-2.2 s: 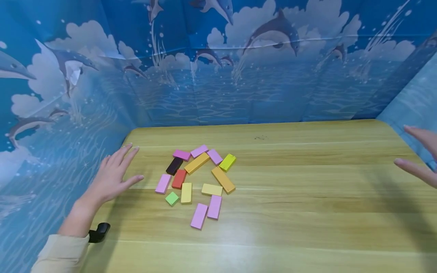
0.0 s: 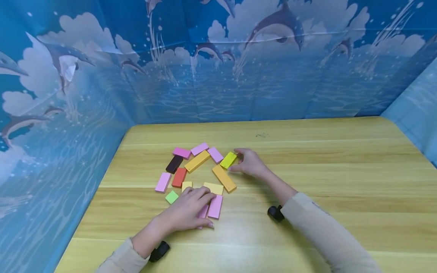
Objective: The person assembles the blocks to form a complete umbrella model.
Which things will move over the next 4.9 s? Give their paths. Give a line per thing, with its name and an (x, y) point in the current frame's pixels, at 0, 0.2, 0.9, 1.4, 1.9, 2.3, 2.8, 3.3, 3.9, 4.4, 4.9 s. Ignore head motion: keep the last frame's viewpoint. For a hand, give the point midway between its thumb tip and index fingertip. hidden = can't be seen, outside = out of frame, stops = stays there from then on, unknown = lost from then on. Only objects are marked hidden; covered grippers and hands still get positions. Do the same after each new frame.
bright yellow block: (229, 160) (228, 160) (229, 160) (231, 161) (232, 162) (236, 164) (252, 171) (263, 184) (269, 203) (270, 212) (270, 213)
pink block: (215, 207) (215, 207) (215, 207) (216, 207) (217, 211) (217, 211) (220, 213) (224, 208) (230, 192) (242, 184) (254, 185)
left hand: (223, 210) (223, 211) (225, 208) (224, 209) (224, 213) (226, 213) (229, 214) (232, 210) (238, 194) (250, 186) (261, 186)
right hand: (237, 160) (236, 160) (235, 161) (237, 162) (238, 163) (243, 165) (257, 171) (269, 185) (275, 203) (277, 212) (276, 214)

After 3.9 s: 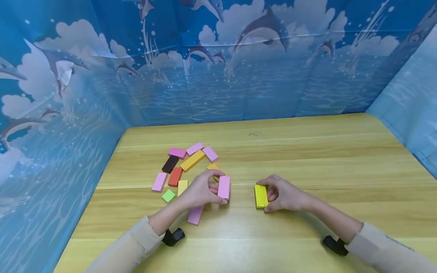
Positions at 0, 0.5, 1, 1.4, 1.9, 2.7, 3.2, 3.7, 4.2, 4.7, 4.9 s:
bright yellow block: (261, 196) (262, 205) (262, 206) (262, 206) (262, 205) (263, 208) (262, 211) stops
pink block: (224, 187) (235, 179) (247, 181) (252, 182) (255, 182) (257, 185) stops
left hand: (232, 189) (243, 181) (253, 181) (258, 181) (260, 182) (263, 185) (263, 187) (263, 188) (255, 178) (230, 168) (222, 169)
right hand: (268, 197) (269, 205) (268, 207) (268, 207) (270, 202) (271, 200) (270, 202) (270, 202) (267, 200) (265, 204) (265, 205)

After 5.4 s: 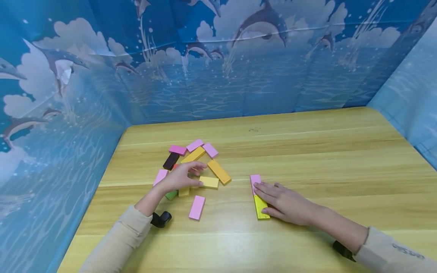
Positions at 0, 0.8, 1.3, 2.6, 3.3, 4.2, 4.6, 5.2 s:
pale yellow block: (209, 182) (209, 183) (208, 183) (229, 168) (242, 166) (248, 167) (250, 166) (252, 168)
left hand: (212, 175) (213, 183) (212, 183) (232, 168) (246, 166) (250, 161) (253, 161) (258, 162)

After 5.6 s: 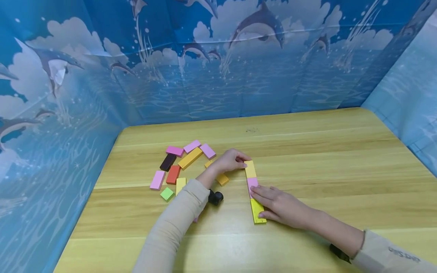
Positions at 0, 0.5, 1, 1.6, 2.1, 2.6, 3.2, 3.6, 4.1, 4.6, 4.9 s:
long orange block: (219, 175) (219, 175) (219, 175) (219, 175) (219, 175) (219, 175) (219, 175) (219, 175) (208, 169) stops
left hand: (256, 163) (256, 166) (255, 164) (251, 172) (265, 198) stops
right hand: (261, 205) (261, 208) (260, 207) (264, 191) (269, 171) (256, 165) (235, 163) (227, 169) (222, 173) (223, 174) (228, 170)

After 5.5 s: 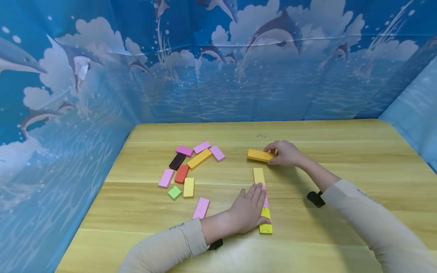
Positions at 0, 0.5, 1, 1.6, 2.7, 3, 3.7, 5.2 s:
long orange block: (262, 156) (274, 163) stops
left hand: (274, 205) (275, 205) (275, 205) (275, 205) (275, 205) (275, 204) (274, 202) (209, 161)
right hand: (272, 158) (286, 164) (284, 166) (283, 166) (283, 166) (283, 166) (283, 164) (267, 188)

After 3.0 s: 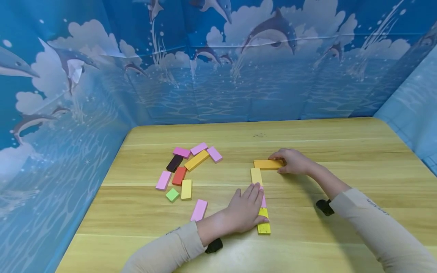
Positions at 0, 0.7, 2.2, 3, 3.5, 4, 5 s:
long orange block: (197, 160) (197, 160) (197, 160) (197, 160) (197, 159) (197, 160) (205, 158)
left hand: (273, 204) (272, 202) (206, 162) (202, 166) (201, 166) (200, 164) (208, 162)
right hand: (280, 165) (280, 164) (264, 188) (265, 189) unknown

